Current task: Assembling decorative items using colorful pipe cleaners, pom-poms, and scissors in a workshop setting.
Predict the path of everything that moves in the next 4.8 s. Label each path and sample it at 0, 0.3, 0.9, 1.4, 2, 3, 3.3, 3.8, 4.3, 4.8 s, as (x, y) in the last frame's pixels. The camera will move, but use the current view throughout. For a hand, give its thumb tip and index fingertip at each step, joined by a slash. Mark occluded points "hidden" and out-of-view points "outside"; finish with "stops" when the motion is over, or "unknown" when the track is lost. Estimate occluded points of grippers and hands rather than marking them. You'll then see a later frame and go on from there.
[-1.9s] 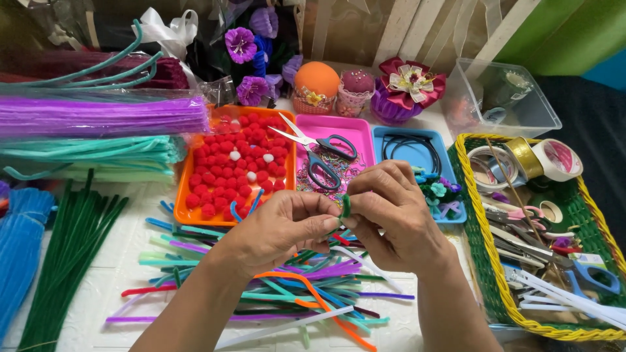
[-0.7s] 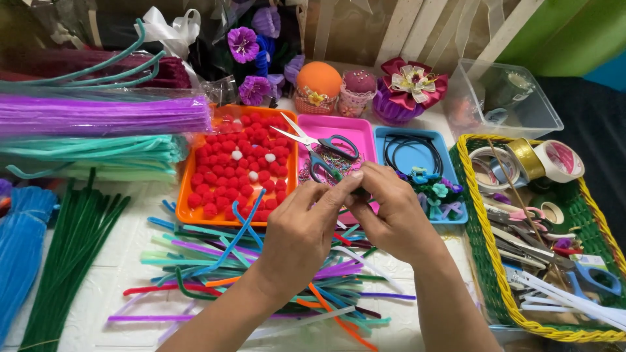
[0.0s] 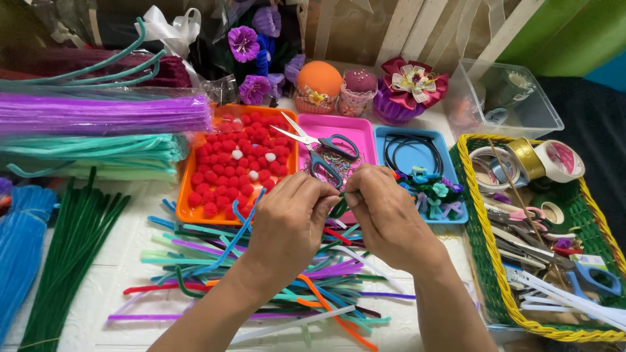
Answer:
small dark green pipe cleaner leaf: (339, 206) (343, 206) (337, 187) (333, 181) (333, 195) (329, 180) (325, 176) (322, 172) (335, 193) (335, 200)
left hand: (339, 193)/(334, 198) (340, 202)/(340, 202) (333, 187)/(334, 183) (329, 185)/(329, 177) (327, 185)/(330, 177) (331, 181)/(332, 168) (324, 177)/(324, 169) (327, 177)/(330, 168) (343, 202)/(346, 196) (339, 210)/(348, 199)
right hand: (350, 193)/(349, 201) (353, 193)/(352, 201) (342, 190)/(340, 201) (341, 185)/(326, 195) (340, 190)/(342, 214) (339, 181)/(326, 201) (333, 187)/(318, 201) (330, 189)/(317, 201) (335, 196)/(332, 187) (338, 193)/(342, 199)

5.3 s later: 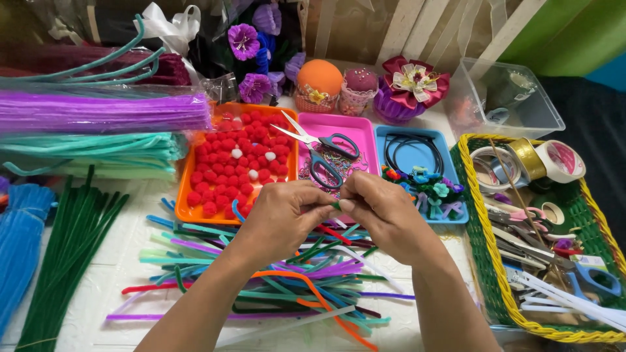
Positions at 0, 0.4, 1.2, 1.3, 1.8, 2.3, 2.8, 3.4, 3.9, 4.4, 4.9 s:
small dark green pipe cleaner leaf: (336, 205) (337, 184) (328, 174) (329, 174) (327, 181) (320, 177) (296, 161) (291, 158) stops
left hand: (335, 210)/(340, 209) (341, 193)/(344, 185) (334, 184)/(338, 169) (338, 185)/(341, 169) (334, 186)/(334, 178) (331, 176)/(334, 182) (300, 156)/(304, 160) (297, 152)/(298, 161) (290, 154)/(297, 159) stops
right hand: (344, 200)/(348, 209) (357, 176)/(345, 182) (340, 189)/(323, 185) (341, 193)/(322, 183) (342, 194)/(333, 194) (338, 186)/(326, 191) (329, 185)/(312, 170) (315, 200)/(303, 164) (313, 202)/(303, 161) (307, 209)/(300, 162) (314, 192)/(305, 160)

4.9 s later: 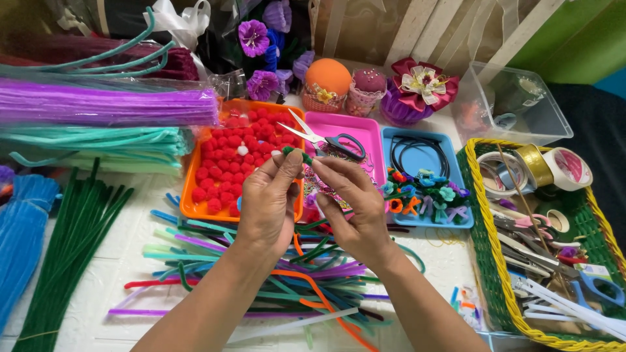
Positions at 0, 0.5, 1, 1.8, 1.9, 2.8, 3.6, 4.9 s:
small dark green pipe cleaner leaf: (297, 154) (308, 160) (325, 171) (326, 171) (326, 171) (327, 183) (328, 180) (332, 176)
left hand: (299, 153)/(302, 160) (312, 158)/(312, 163) (329, 167)/(331, 169) (331, 170)/(334, 172) (332, 171)/(332, 174) (332, 187)/(327, 191) (332, 178)/(331, 182) (337, 178)/(333, 173)
right hand: (321, 192)/(314, 160) (330, 183)/(322, 169) (340, 183)/(333, 183) (341, 185)/(332, 189) (343, 182)/(336, 184) (340, 196)/(340, 201) (353, 185)/(347, 191) (346, 191)/(336, 187)

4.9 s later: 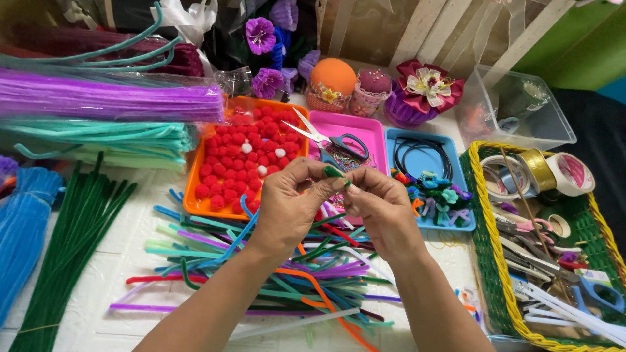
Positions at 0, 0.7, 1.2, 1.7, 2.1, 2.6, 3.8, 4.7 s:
small dark green pipe cleaner leaf: (336, 176) (339, 180) (337, 183) (333, 188) (341, 193) (340, 194) (335, 183) (352, 203)
left hand: (342, 179)/(337, 173) (342, 185)/(344, 179) (348, 191)/(350, 183) (341, 195)/(345, 188) (341, 194)/(343, 186) (337, 192)/(337, 183) (344, 186)/(345, 185) (355, 215)/(361, 207)
right hand: (350, 191)/(339, 187) (348, 187)/(341, 192) (349, 186)/(342, 194) (348, 189)/(341, 198) (352, 189)/(346, 199) (341, 197)/(335, 192) (348, 193)/(345, 197) (355, 194)/(348, 195)

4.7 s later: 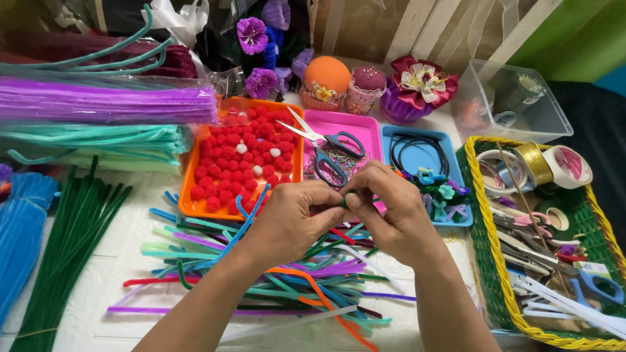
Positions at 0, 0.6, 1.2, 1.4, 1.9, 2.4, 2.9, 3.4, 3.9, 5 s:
small dark green pipe cleaner leaf: (345, 201) (346, 202) (352, 188) (343, 200) (321, 232) (307, 246) stops
short dark green pipe cleaner: (317, 247) (317, 247) (304, 234) (301, 230) (292, 222) (310, 190) (326, 167) (331, 178) (330, 179) (324, 179)
left hand: (349, 213)/(355, 204) (342, 206)/(339, 211) (325, 250)/(305, 235) (314, 251)/(306, 239) (294, 228)/(297, 231) (314, 190)/(315, 186) (323, 177)/(324, 168) (337, 188)/(338, 180) (337, 185)/(337, 187) (327, 178)/(334, 195)
right hand: (348, 192)/(342, 193) (351, 186)/(347, 204) (361, 175)/(356, 186) (350, 187)/(345, 198) (327, 224)/(321, 224) (324, 197)/(310, 209) (351, 179)/(340, 182) (346, 191)/(337, 144) (349, 183)/(343, 133) (340, 180)/(329, 174)

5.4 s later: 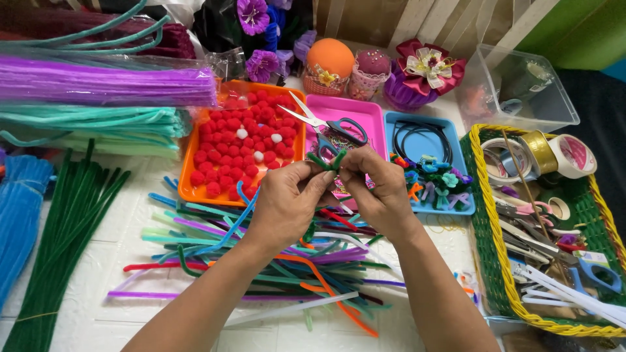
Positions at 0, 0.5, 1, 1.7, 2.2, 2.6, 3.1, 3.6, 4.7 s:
short dark green pipe cleaner: (330, 165) (332, 167) (317, 166) (321, 163) (327, 165) (327, 166) (326, 165) (326, 177) (347, 201)
left hand: (332, 172)/(336, 182) (330, 174)/(332, 193) (321, 166)/(333, 178) (334, 168)/(342, 169) (325, 174)/(336, 168) (318, 168)/(326, 170) (324, 166)/(333, 177) (325, 188)/(325, 197) (348, 196)/(357, 205)
right hand: (344, 169)/(335, 166) (346, 173)/(333, 160) (338, 171)/(321, 171) (353, 168)/(327, 170) (347, 168)/(332, 158) (351, 175)/(348, 159) (354, 163)/(350, 164) (332, 175)/(333, 176) (359, 173)/(351, 177)

